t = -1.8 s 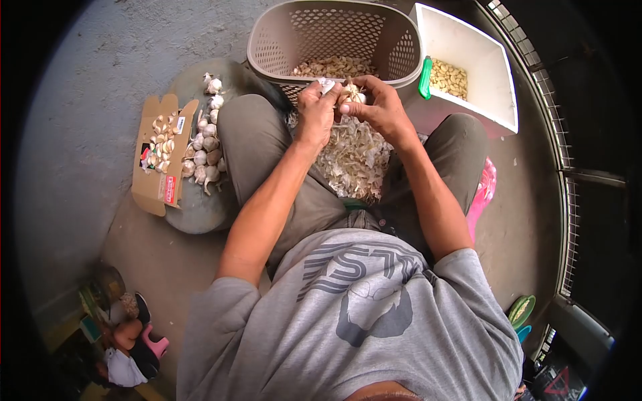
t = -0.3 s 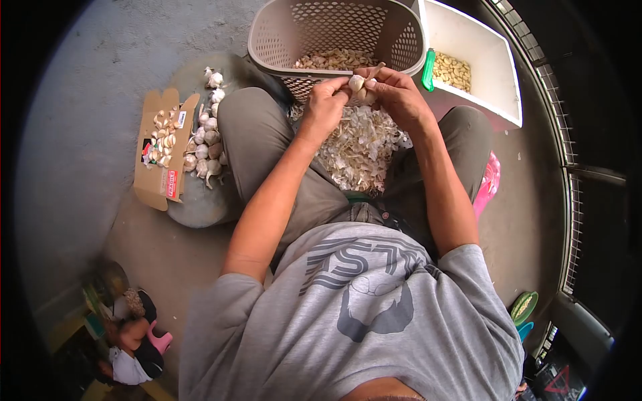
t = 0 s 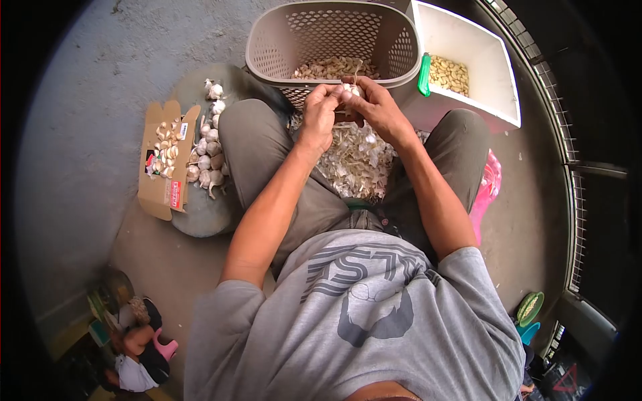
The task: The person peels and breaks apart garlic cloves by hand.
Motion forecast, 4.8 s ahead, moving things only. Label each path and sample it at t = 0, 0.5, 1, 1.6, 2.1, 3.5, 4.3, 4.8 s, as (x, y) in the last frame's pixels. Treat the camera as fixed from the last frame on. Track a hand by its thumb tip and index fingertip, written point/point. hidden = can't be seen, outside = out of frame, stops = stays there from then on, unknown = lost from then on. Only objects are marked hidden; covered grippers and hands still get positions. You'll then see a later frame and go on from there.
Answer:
garlic bulb: (350, 93) (343, 102) (344, 100) (348, 99) hidden (340, 102) (340, 116) (337, 110)
left hand: (337, 85)/(347, 88) (334, 86)/(348, 88) (326, 80)/(347, 88) (319, 74)/(353, 90) (332, 79)/(349, 96) (347, 88)/(351, 90) stops
right hand: (346, 91)/(342, 90) (345, 91)/(347, 94) (354, 84)/(353, 88) (352, 81)/(354, 89) (346, 89)/(351, 97) (348, 94)/(357, 92) (351, 92)/(348, 86) (354, 87)/(357, 82)

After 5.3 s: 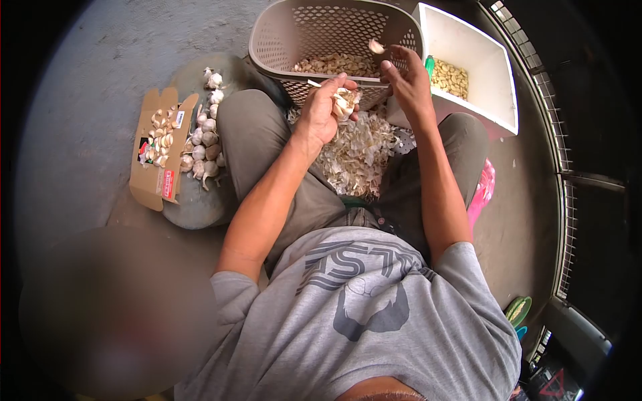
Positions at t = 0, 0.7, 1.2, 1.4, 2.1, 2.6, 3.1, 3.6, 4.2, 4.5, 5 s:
left hand: (339, 77)/(352, 85) (339, 70)/(355, 85) (326, 64)/(351, 82) (336, 65)/(352, 77) (327, 65)/(347, 82) (327, 68)/(351, 81) (332, 69)/(352, 81) (327, 64)/(349, 84) (347, 72)/(352, 92) (340, 69)/(347, 83) (352, 83)/(353, 91)
right hand: (384, 59)/(386, 54) (355, 92)/(357, 90) (372, 92)/(372, 95) (361, 87)/(356, 89) (376, 78)/(373, 87) (342, 90)/(347, 89) (344, 97)/(347, 93) (365, 107)/(356, 96) (352, 87)/(358, 91) (367, 76)/(355, 83) (368, 90)/(362, 79)

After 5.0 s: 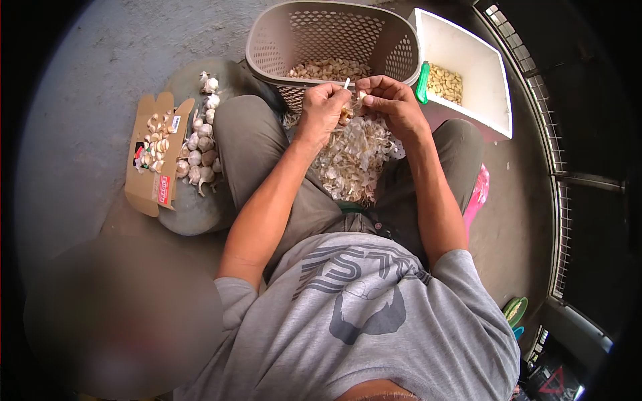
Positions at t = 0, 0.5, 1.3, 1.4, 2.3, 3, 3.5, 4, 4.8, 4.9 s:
left hand: (350, 90)/(350, 97) (352, 92)/(352, 97) (346, 81)/(355, 93) (351, 86)/(353, 86) (333, 75)/(346, 87) (333, 75)/(348, 84) (334, 76)/(346, 92) (325, 70)/(345, 86) (324, 69)/(344, 94) (329, 70)/(348, 96)
right hand: (365, 97)/(359, 85) (387, 78)/(381, 78) (350, 95)/(354, 104) (350, 97)/(358, 106) (355, 98)/(357, 102) (364, 98)/(366, 90) (348, 95)/(347, 104) (360, 82)/(351, 88) (370, 98)/(363, 98) (376, 99)/(363, 98)

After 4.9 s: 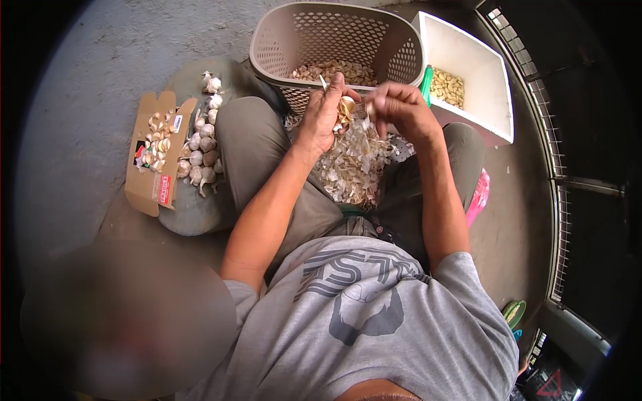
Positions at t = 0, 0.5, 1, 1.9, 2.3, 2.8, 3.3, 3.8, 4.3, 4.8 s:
garlic bulb: (344, 110) (350, 108) (342, 106) (347, 113) (344, 114) (330, 121) (344, 109) (348, 103) stops
left hand: (335, 73)/(353, 99) (343, 77)/(354, 92) (329, 71)/(347, 87) (350, 84)/(356, 103) (339, 85)/(346, 100) (340, 93)/(341, 103) (345, 85)/(351, 97) (342, 77)/(352, 90) (345, 81)/(354, 94) (345, 82)/(351, 93)
right hand: (381, 103)/(368, 102) (354, 92)/(355, 104) (384, 102)/(373, 102) (348, 103)/(357, 98) (346, 95)/(358, 99) (337, 121)/(341, 112) (351, 99)/(346, 99) (396, 65)/(395, 52) (353, 91)/(357, 92) (355, 89)/(359, 87)

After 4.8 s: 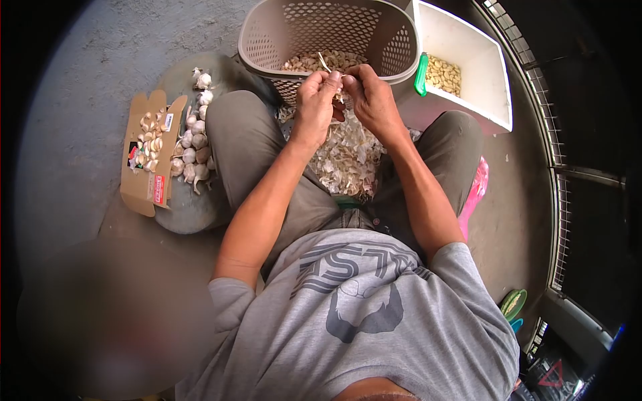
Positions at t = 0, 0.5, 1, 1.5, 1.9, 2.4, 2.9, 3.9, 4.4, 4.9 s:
garlic bulb: (338, 92) (353, 87) (354, 82) (376, 82) (366, 83) (366, 96) (363, 90) (372, 79) (362, 86) (357, 78)
garlic clove: hidden hidden hidden (349, 81) (349, 86) (355, 94) (335, 81) hidden hidden hidden
left hand: (336, 71)/(342, 82) (351, 83)/(352, 80) (341, 79)/(351, 81) (340, 78)/(350, 80) (350, 83)/(356, 83) (353, 89)/(358, 83) (329, 80)/(333, 72) (358, 84)/(363, 71) (359, 76)/(361, 76) (357, 70)/(359, 68)
right hand: (347, 78)/(351, 76) (355, 76)/(358, 78) (354, 76)/(349, 79) (359, 77)/(362, 83) (356, 81)/(361, 85) (359, 82)/(354, 89) (348, 88)/(350, 94) (359, 75)/(367, 75) (368, 74)/(369, 73) (365, 76)/(370, 70)

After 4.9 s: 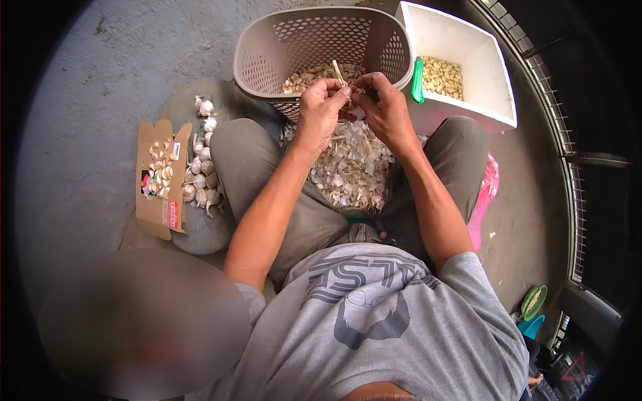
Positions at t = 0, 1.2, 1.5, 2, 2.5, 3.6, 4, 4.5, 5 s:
left hand: (348, 88)/(350, 85) (353, 99)/(356, 99) (356, 112)/(358, 108) (359, 93)/(360, 96) (343, 84)/(348, 83) (342, 77)/(342, 87) (358, 94)/(355, 88) (350, 82)/(356, 96) (346, 85)/(351, 94)
right hand: (356, 94)/(360, 87) (364, 81)/(358, 92) (386, 74)/(371, 84) (362, 88)/(354, 87) (371, 85)/(361, 85) (367, 73)/(372, 64) (365, 84)/(354, 77) (360, 89)/(360, 88) (353, 96)/(357, 91)

